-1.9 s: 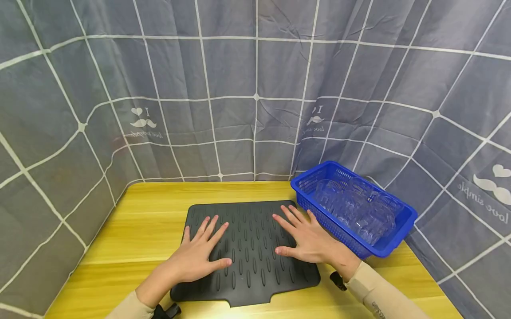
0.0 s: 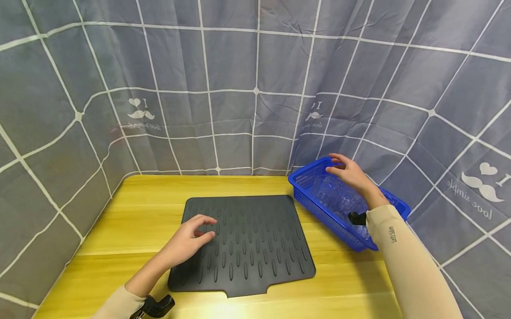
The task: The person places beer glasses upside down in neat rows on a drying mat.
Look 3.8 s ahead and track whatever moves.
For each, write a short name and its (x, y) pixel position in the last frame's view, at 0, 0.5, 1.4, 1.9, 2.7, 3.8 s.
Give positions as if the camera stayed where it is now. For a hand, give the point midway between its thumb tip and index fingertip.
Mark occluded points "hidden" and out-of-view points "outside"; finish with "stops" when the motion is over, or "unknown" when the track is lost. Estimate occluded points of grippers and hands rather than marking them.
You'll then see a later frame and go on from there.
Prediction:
clear ribbed beer glass: (326, 188) (326, 188) (326, 188) (327, 190) (323, 185) (326, 173)
right hand: (326, 161) (327, 168) (319, 180) (318, 182) (321, 174) (329, 157)

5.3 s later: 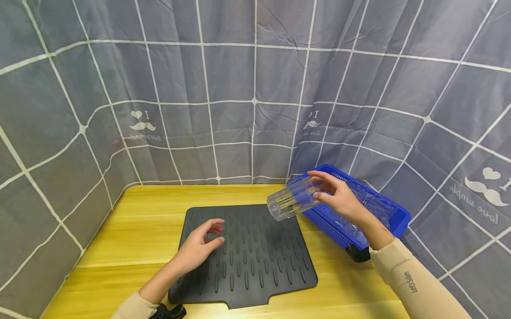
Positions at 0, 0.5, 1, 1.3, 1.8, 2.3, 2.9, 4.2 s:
clear ribbed beer glass: (293, 198) (282, 210) (274, 217) (267, 221) (260, 226) (258, 227) (254, 228) (230, 225)
left hand: (222, 231) (225, 230) (228, 229) (232, 228) (235, 229) (237, 229) (236, 227) (218, 215)
right hand: (308, 183) (300, 195) (292, 204) (286, 208) (278, 213) (278, 215) (273, 216) (273, 223)

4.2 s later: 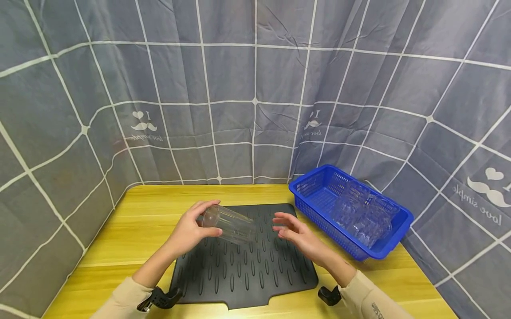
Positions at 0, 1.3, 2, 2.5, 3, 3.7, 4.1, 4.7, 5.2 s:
clear ribbed beer glass: (230, 225) (207, 209) stops
left hand: (218, 215) (205, 195) (206, 193) (207, 192) (209, 192) (210, 188) (208, 190) (203, 192) (207, 199)
right hand: (274, 223) (282, 223) (285, 225) (283, 225) (283, 225) (285, 224) (287, 221) (288, 216) (291, 209)

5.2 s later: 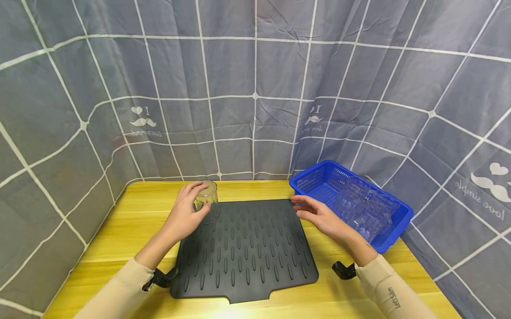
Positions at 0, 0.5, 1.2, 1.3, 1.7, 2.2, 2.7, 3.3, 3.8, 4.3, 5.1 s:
clear ribbed beer glass: (347, 201) (347, 201) (347, 201) (347, 201) (347, 201) (347, 201) (347, 201) (347, 201) (348, 201) (346, 201) (339, 192)
left hand: (206, 195) (215, 208) (218, 219) (219, 219) (218, 221) (219, 220) (218, 221) (218, 223) (216, 223) (218, 222) (221, 222)
right hand: (291, 206) (297, 200) (314, 188) (317, 187) (328, 184) (341, 182) (345, 184) (337, 197) (337, 198) (340, 192) (346, 177)

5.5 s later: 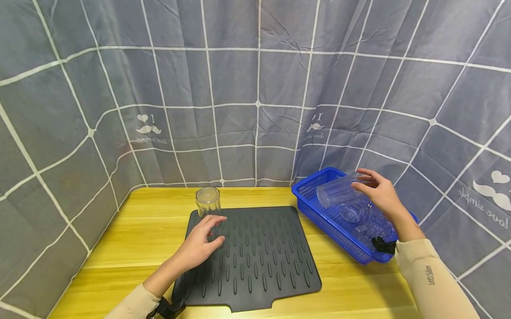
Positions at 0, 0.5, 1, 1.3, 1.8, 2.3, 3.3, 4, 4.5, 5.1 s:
clear ribbed beer glass: (339, 190) (331, 190) (319, 196) (313, 200) (303, 206) (293, 214) (274, 222) (265, 221) (263, 219) (253, 209)
left hand: (223, 228) (226, 229) (229, 226) (232, 225) (237, 223) (243, 221) (250, 222) (250, 220) (250, 213) (245, 202)
right hand: (352, 176) (346, 178) (334, 181) (328, 185) (318, 191) (309, 198) (290, 208) (282, 210) (281, 211) (290, 212)

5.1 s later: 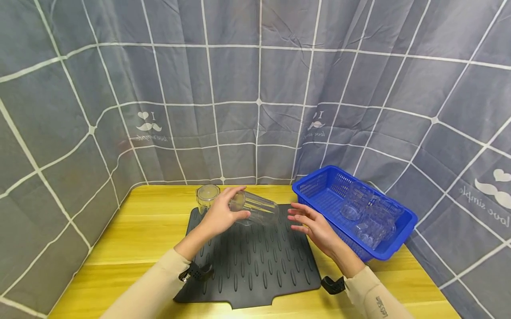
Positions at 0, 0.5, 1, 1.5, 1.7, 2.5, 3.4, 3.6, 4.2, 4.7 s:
left hand: (246, 200) (245, 192) (249, 191) (251, 191) (252, 192) (255, 193) (256, 191) (254, 192) (250, 204) (248, 218)
right hand: (290, 210) (296, 211) (300, 213) (303, 213) (304, 212) (304, 213) (308, 210) (309, 208) (314, 201) (326, 188)

